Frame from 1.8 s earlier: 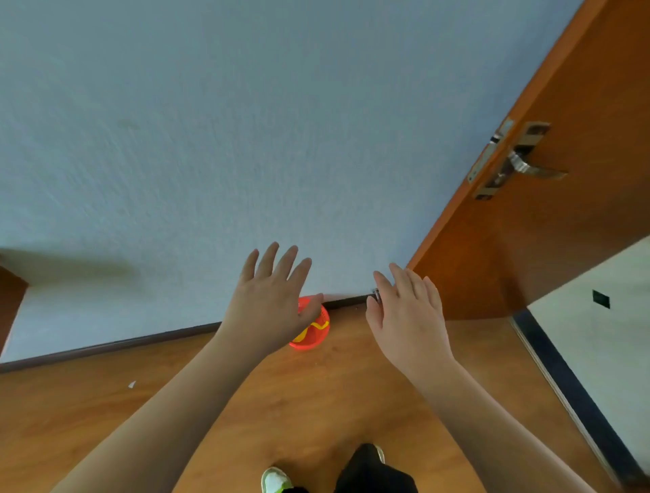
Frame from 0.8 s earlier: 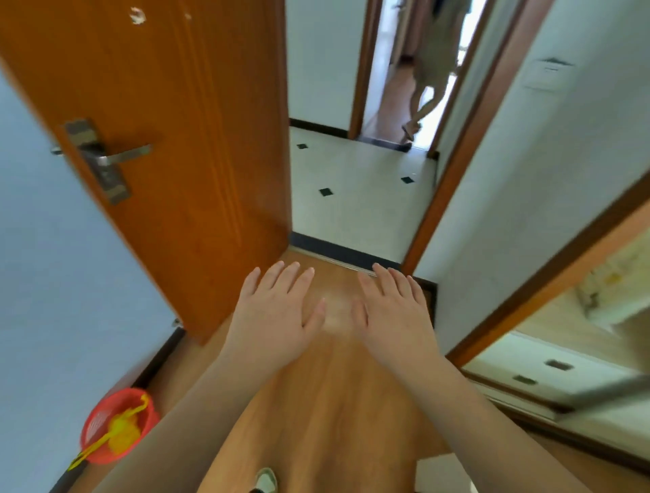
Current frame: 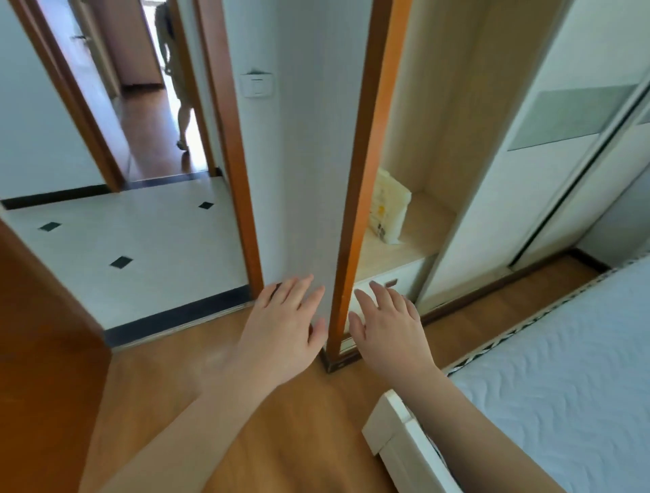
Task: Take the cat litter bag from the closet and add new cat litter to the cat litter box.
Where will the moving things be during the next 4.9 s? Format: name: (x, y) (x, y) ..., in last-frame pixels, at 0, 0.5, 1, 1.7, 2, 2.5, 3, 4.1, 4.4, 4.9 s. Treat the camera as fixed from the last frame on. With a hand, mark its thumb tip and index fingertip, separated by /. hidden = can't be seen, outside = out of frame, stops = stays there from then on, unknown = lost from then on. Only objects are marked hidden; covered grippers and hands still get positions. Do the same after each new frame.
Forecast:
white and yellow cat litter bag: (389, 207) (389, 207) (389, 207) (389, 207) (389, 207) (376, 203) (407, 245) (593, 386) (624, 459) outside
left hand: (326, 313)/(322, 289) (417, 231)/(419, 208) (450, 202)/(439, 182) (413, 185)/(407, 171) (399, 189)/(395, 173) (400, 188)/(395, 171) (426, 201)/(438, 169) outside outside outside
right hand: (350, 311)/(357, 291) (446, 228)/(445, 216) (462, 208)/(465, 194) (417, 196)/(421, 181) (407, 187)/(410, 175) (411, 196)/(405, 197) (454, 200)/(450, 201) outside outside outside

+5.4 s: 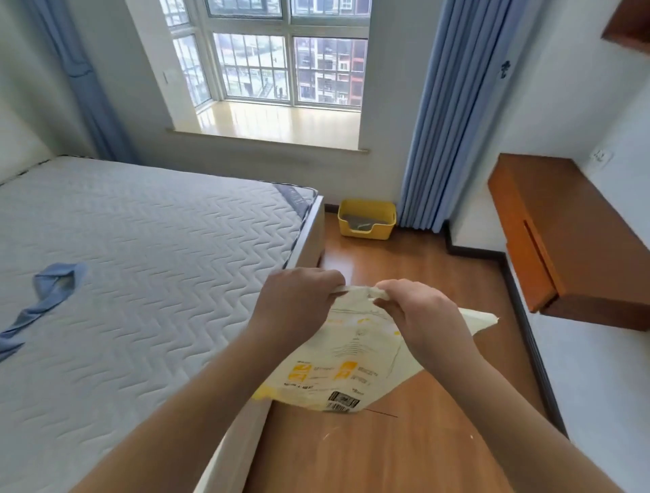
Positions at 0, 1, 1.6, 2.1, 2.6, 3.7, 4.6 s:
white and yellow cat litter bag: (345, 351) (380, 180) (430, 135) (401, 147) (380, 129) (372, 140) (366, 174)
left hand: (334, 291)/(333, 293) (354, 193)/(353, 191) (383, 150)/(377, 152) (385, 146)/(378, 151) (361, 142)/(358, 146) (360, 146)/(359, 152) (347, 191)/(347, 191)
right hand: (378, 301)/(376, 295) (416, 142)/(410, 143) (397, 126)/(392, 109) (394, 132)/(391, 132) (383, 115)/(380, 116) (375, 138)/(374, 136) (352, 186)/(353, 183)

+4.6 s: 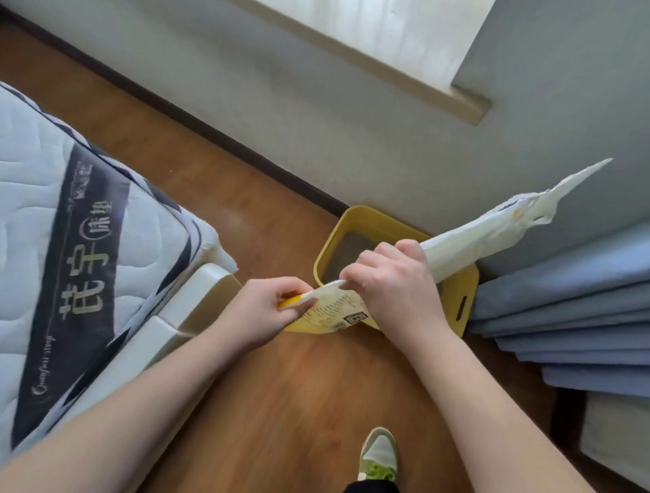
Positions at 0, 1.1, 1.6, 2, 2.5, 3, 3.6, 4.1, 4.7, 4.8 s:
white and yellow cat litter bag: (432, 262) (349, 295) (348, 292) (335, 288) (330, 289) (338, 278) (345, 278) (347, 272) (363, 285) (363, 288)
left hand: (315, 301)/(317, 300) (279, 267)/(282, 268) (282, 275)/(280, 284) (291, 269)/(285, 277) (289, 266)/(286, 270) (306, 246)/(302, 249) (310, 248)/(308, 245) (308, 239)/(307, 236) (318, 251)/(315, 246) (316, 252)/(315, 246)
right hand: (347, 291)/(350, 283) (351, 252)/(353, 248) (363, 250)/(363, 245) (366, 243)/(365, 239) (365, 243)/(361, 242) (384, 235)/(379, 238) (385, 240)/(381, 243) (385, 234)/(382, 235) (401, 248)/(398, 248) (402, 252)/(399, 252)

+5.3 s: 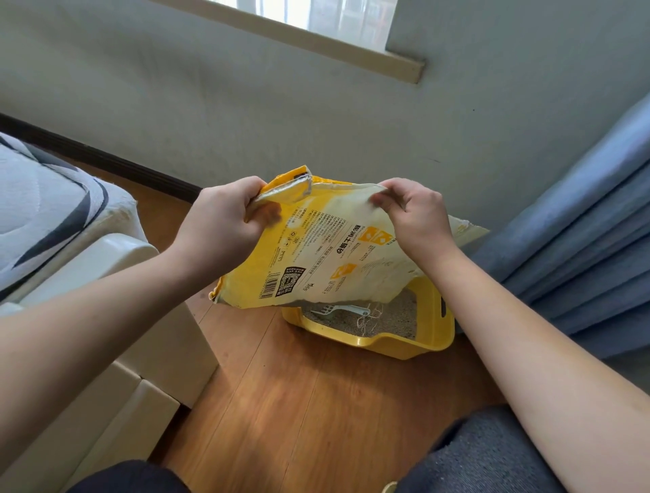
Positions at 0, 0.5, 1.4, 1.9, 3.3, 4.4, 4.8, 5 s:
white and yellow cat litter bag: (337, 247) (343, 244) (360, 242) (359, 246) (343, 278) (327, 269) (298, 268) (290, 263)
left hand: (280, 203)/(274, 203) (288, 212)/(283, 212) (319, 197)/(315, 198) (312, 210)/(302, 213) (312, 221)/(298, 231) (329, 244)/(328, 235) (316, 207)/(298, 224) (309, 196)/(298, 214)
right hand: (374, 193)/(369, 197) (379, 189)/(375, 192) (402, 193)/(397, 196) (396, 195)/(392, 196) (331, 220)/(333, 217) (376, 197)/(373, 205) (339, 199)/(332, 198) (343, 182)/(354, 108)

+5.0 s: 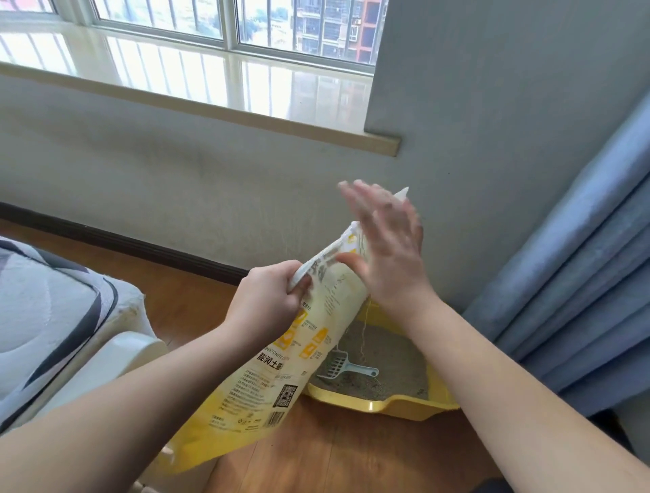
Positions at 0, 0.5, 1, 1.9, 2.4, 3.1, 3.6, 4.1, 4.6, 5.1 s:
white and yellow cat litter bag: (297, 341) (304, 321) (310, 326) (334, 308) (458, 148) hidden hidden hidden hidden hidden
left hand: (309, 272)/(300, 289) (307, 262)/(304, 278) (309, 270)/(301, 286) (314, 291)/(300, 305) (384, 175)/(379, 189) unknown
right hand: (341, 256)/(345, 194) (431, 254)/(446, 220) (421, 253)/(416, 261) (417, 262)/(413, 263) (545, 118)/(535, 130) unknown

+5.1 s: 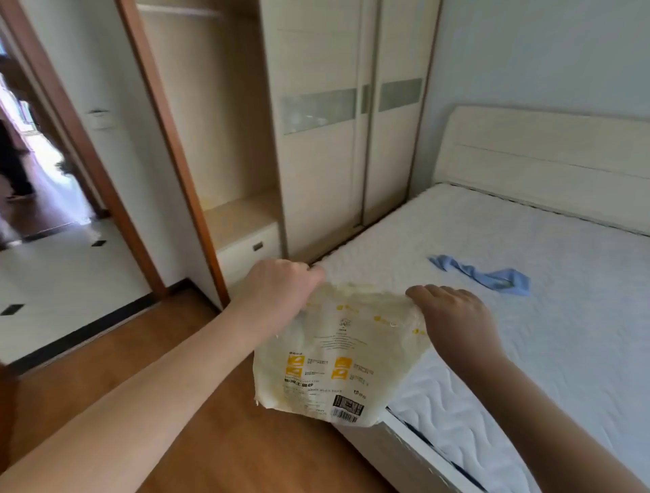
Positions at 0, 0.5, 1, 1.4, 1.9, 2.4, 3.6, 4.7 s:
white and yellow cat litter bag: (335, 353) (288, 294) (256, 251) (220, 242) (215, 212) (236, 192) (238, 165) (239, 163)
left hand: (290, 298)/(299, 293) (251, 254)/(251, 255) (229, 226)/(229, 221) (192, 211)/(191, 210) (194, 184)/(194, 184) (221, 163)/(220, 167) (217, 153)/(224, 149) (233, 159)/(234, 152)
right hand: (436, 323)/(419, 307) (341, 255)/(328, 251) (299, 218)/(291, 221) (258, 209)/(248, 207) (251, 191)/(242, 187) (262, 180)/(256, 174) (251, 151)/(245, 150) (250, 163)/(254, 157)

